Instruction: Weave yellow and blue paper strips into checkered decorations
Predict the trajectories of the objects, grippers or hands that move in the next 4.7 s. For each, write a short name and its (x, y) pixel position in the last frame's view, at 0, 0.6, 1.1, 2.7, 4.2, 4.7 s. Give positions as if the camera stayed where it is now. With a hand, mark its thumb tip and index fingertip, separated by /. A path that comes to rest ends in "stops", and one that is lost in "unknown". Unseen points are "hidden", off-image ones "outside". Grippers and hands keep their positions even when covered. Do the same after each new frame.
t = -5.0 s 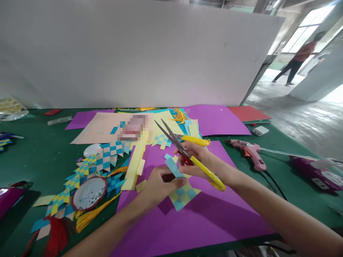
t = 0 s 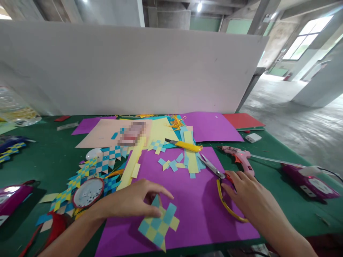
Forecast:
small yellow and blue woven paper piece: (158, 223) (125, 168) (128, 160) (122, 148) (132, 155) (159, 185)
yellow and blue paper scraps: (171, 163) (146, 189) (143, 197) hidden hidden hidden
left hand: (161, 213)/(170, 195) (122, 162)/(123, 152) (123, 154)/(124, 147) (119, 147)/(116, 139) (128, 152)/(127, 144) (158, 178)/(160, 161)
right hand: (224, 182)/(222, 180) (153, 221)/(153, 186) (154, 213)/(154, 184) (129, 206)/(132, 205) outside (163, 178)/(172, 183)

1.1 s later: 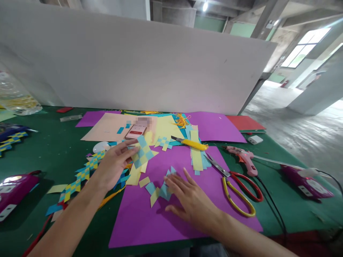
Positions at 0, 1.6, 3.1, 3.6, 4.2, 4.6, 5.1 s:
small yellow and blue woven paper piece: (142, 153) (136, 141) (145, 149) (172, 179) (171, 168) (170, 166) (174, 172)
left hand: (138, 147)/(137, 140) (133, 139)/(130, 132) (142, 145)/(140, 138) (171, 172)/(172, 157) (167, 166)/(167, 151) (166, 166)/(166, 151) (170, 173)/(171, 153)
right hand: (167, 205)/(165, 178) (142, 197)/(144, 197) outside (175, 173)/(184, 177) (175, 165)/(179, 171) (185, 156)/(187, 161) (180, 161)/(178, 162)

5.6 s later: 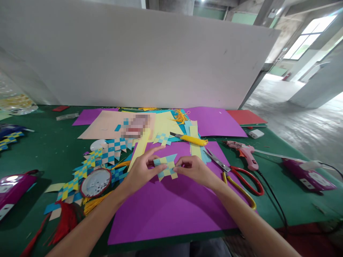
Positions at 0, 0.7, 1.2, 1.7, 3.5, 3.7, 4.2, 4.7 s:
small yellow and blue woven paper piece: (167, 167) (165, 166) (165, 163) (158, 144) (164, 139) stops
long yellow paper strip: (138, 152) (138, 152) (138, 152) (138, 152) (138, 152) (138, 152) (147, 141) (159, 141)
left hand: (167, 166)/(166, 147) (167, 164)/(164, 146) (167, 164)/(163, 144) (157, 146)/(153, 133) (145, 145)/(143, 135) (144, 145)/(142, 136) (139, 142)/(140, 135) (157, 144)/(155, 138)
right hand: (174, 169)/(177, 175) (182, 154)/(179, 148) (177, 164)/(178, 173) (186, 152)/(190, 163) unknown

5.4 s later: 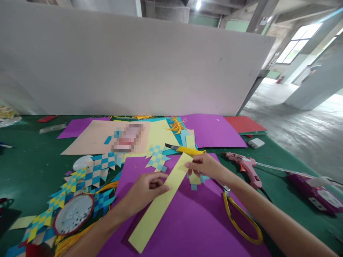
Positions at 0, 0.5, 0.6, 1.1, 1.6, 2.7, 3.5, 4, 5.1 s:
long yellow paper strip: (163, 201) (164, 203) (164, 203) (163, 203) (163, 203) (161, 190) (151, 208) (127, 208) (133, 234)
stack of long yellow paper strips: hidden hidden hidden hidden hidden hidden (163, 235) (186, 220) (188, 223)
left hand: (170, 186)/(171, 180) (170, 190)/(173, 187) (170, 190)/(173, 187) (170, 190)/(173, 186) (170, 191)/(172, 185) (163, 176)/(161, 167) (146, 162)/(148, 166) (135, 156)/(136, 153) (191, 175)/(188, 172)
right hand: (185, 162)/(190, 172) (182, 137)/(186, 135) (183, 136)/(185, 132) (185, 135)/(188, 135) unknown

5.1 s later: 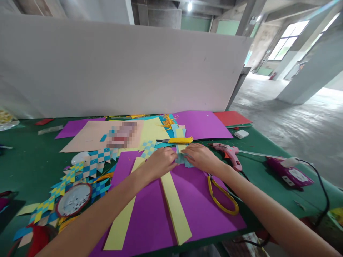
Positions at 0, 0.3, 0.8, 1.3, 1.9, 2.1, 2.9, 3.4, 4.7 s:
bunch of blue and yellow paper strips: (182, 148) (182, 149) (183, 150) (182, 150) (183, 148) (183, 148) (182, 146) (183, 139) (184, 139)
left hand: (178, 163)/(176, 161) (177, 162)/(176, 159) (178, 153)/(180, 151) (179, 149)/(184, 146) (184, 162)/(181, 157) (180, 160)/(180, 158) (183, 162)/(182, 154) (181, 153)/(186, 152) (180, 136)/(182, 133)
right hand: (186, 156)/(182, 154) (187, 147)/(182, 140) (187, 160)/(177, 145) (183, 150)/(180, 149) (181, 143)/(180, 141) (183, 152)/(179, 142) (185, 146)/(180, 147) (185, 142)/(188, 145) (185, 142)/(188, 144)

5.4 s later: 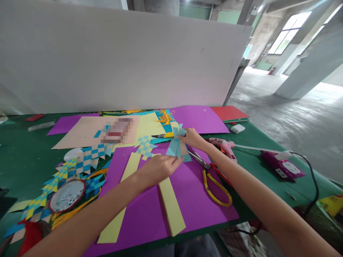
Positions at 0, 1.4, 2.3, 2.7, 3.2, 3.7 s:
bunch of blue and yellow paper strips: (180, 133) (179, 141) (179, 145) (178, 144) stops
left hand: (172, 163)/(181, 159) (178, 171)/(184, 167) (177, 171)/(186, 167) (170, 159)/(182, 152) (166, 156)/(172, 156) (164, 157)/(170, 158)
right hand: (179, 136)/(181, 139) (177, 140)/(176, 140) (184, 144)/(173, 142) (182, 145)/(174, 144) (177, 141)/(175, 143) (176, 144)/(173, 143)

